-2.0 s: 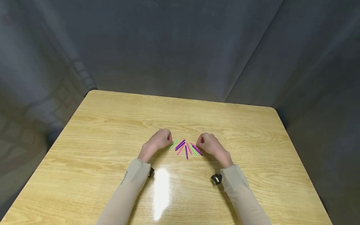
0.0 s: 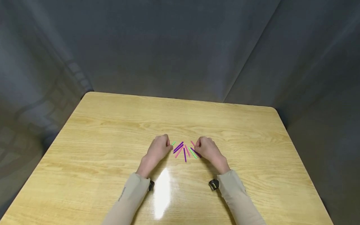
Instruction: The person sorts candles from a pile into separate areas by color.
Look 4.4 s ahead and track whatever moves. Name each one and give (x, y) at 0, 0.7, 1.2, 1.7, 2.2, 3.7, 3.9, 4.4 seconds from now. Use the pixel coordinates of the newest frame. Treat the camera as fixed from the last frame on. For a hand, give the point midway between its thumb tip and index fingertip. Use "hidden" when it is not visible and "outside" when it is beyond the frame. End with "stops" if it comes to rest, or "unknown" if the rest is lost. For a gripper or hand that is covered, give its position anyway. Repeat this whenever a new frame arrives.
pink candle: (193, 144) (195, 139) (191, 127) (189, 120) stops
pink candle: (178, 153) (178, 153) (178, 153) (178, 153) (182, 149) (183, 150) (182, 143) (183, 134)
left hand: (172, 149) (179, 156) (180, 160) (180, 158) (179, 156) (179, 155) (177, 150) (179, 143)
right hand: (201, 149) (201, 145) (195, 130) (194, 125) stops

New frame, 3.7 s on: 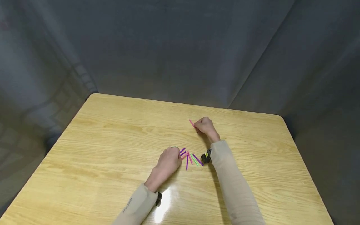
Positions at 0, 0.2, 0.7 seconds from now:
pink candle: (185, 156) (184, 149) (186, 140)
left hand: (181, 161) (179, 156) (181, 149)

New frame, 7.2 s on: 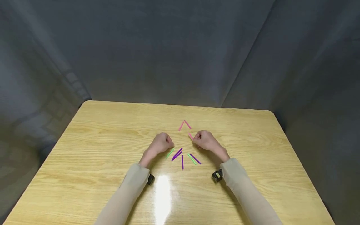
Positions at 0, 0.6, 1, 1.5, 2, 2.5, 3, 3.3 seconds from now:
pink candle: (191, 137) (188, 129) stops
left hand: (174, 147) (172, 151) (171, 154) (171, 156) stops
right hand: (197, 143) (195, 135) stops

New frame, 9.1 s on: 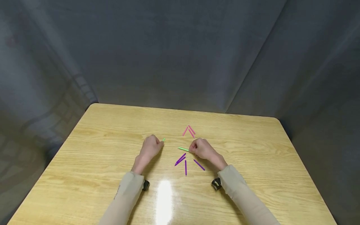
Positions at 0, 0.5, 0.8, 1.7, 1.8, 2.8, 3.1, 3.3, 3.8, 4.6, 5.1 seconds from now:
green candle: (183, 149) (184, 149) (180, 149) (182, 152) (183, 152) (183, 152) (180, 149) (178, 148) (172, 146) (167, 142) (167, 143)
left hand: (162, 147) (169, 143) (175, 149) (178, 152) (179, 152) (178, 153) (175, 152) (172, 152) (166, 151) (163, 147) (160, 148)
right hand: (193, 152) (191, 152) (188, 152) (188, 153) (188, 153) (189, 152) (190, 153) (191, 154) (194, 156) (200, 162) (202, 167)

